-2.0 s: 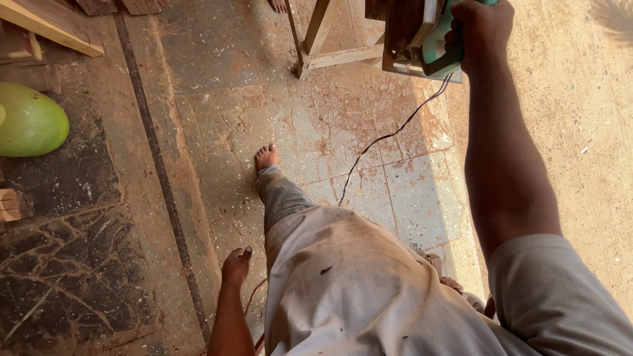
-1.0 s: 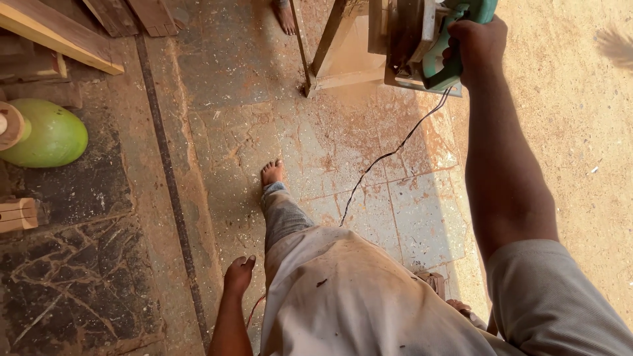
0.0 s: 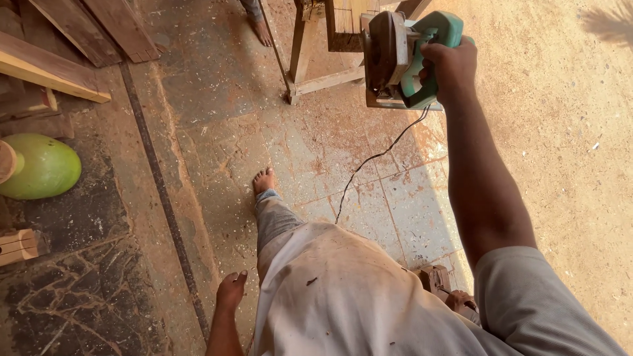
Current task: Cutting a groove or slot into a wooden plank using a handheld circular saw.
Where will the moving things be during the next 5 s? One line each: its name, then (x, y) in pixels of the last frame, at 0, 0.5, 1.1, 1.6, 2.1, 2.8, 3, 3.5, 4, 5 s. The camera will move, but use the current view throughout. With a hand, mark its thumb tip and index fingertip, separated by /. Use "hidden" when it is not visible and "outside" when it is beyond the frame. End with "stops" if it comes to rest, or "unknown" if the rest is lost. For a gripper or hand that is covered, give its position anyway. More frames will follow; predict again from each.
green handheld circular saw: (405, 59) (396, 53) (397, 52) (396, 47) (402, 41) (424, 160) (419, 206) (405, 256) (406, 230) (437, 144)
left hand: (245, 271)/(235, 274) (250, 266)/(242, 269) (253, 268)/(243, 271) (254, 268)/(244, 272) (254, 267)/(245, 271) (264, 241)/(256, 238) (293, 240)/(287, 233) (219, 261)/(205, 269) (270, 253)/(258, 250) (241, 245)/(232, 245)
right hand: (424, 49)/(429, 46) (416, 42)/(421, 38) (416, 42)/(420, 37) (415, 38)/(420, 33) (418, 32)/(423, 27) (442, 150)/(441, 149) (440, 193)/(440, 193) (427, 251)/(424, 253) (428, 223)/(426, 226) (460, 137)/(459, 137)

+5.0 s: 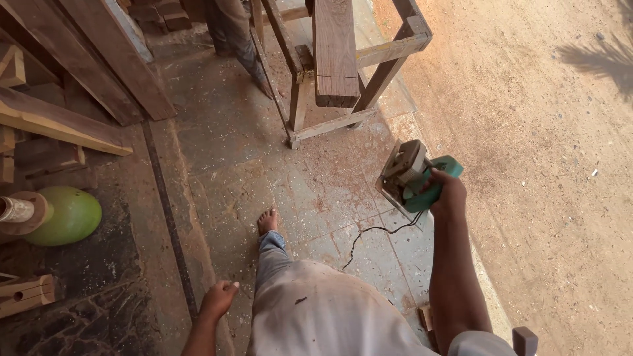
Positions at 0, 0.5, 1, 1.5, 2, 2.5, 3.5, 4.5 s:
green handheld circular saw: (415, 178) (380, 109) (380, 102) (357, 89) (359, 91) (360, 88) (362, 84) (383, 103)
left hand: (238, 283)/(230, 284) (237, 306)/(234, 310) (232, 314)/(231, 320) (242, 315)/(237, 320) (249, 321)/(243, 328) (251, 319)/(244, 326) (248, 318)/(244, 324) (238, 310)/(236, 322)
right hand: (435, 171)/(435, 171) (393, 94)/(398, 94) (393, 88)/(396, 85) (369, 78)/(375, 78) (370, 78)/(373, 78) (372, 76)/(374, 76) (377, 73)/(378, 69) (396, 93)/(399, 90)

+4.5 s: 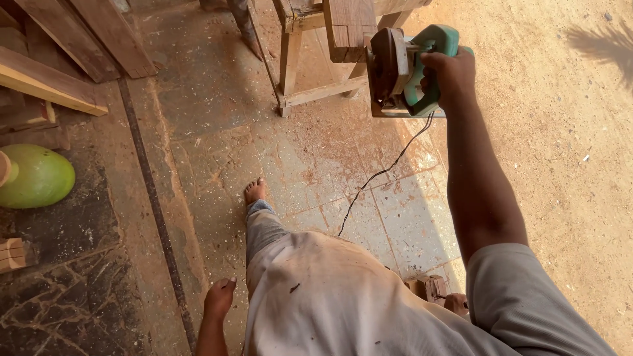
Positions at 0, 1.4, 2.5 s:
green handheld circular saw: (408, 70) (398, 56) (412, 98)
left hand: (236, 278)/(233, 289) (247, 283)/(243, 290) (241, 283)/(234, 289)
right hand: (425, 59)/(428, 56) (412, 46)/(416, 43) (427, 91)/(431, 88)

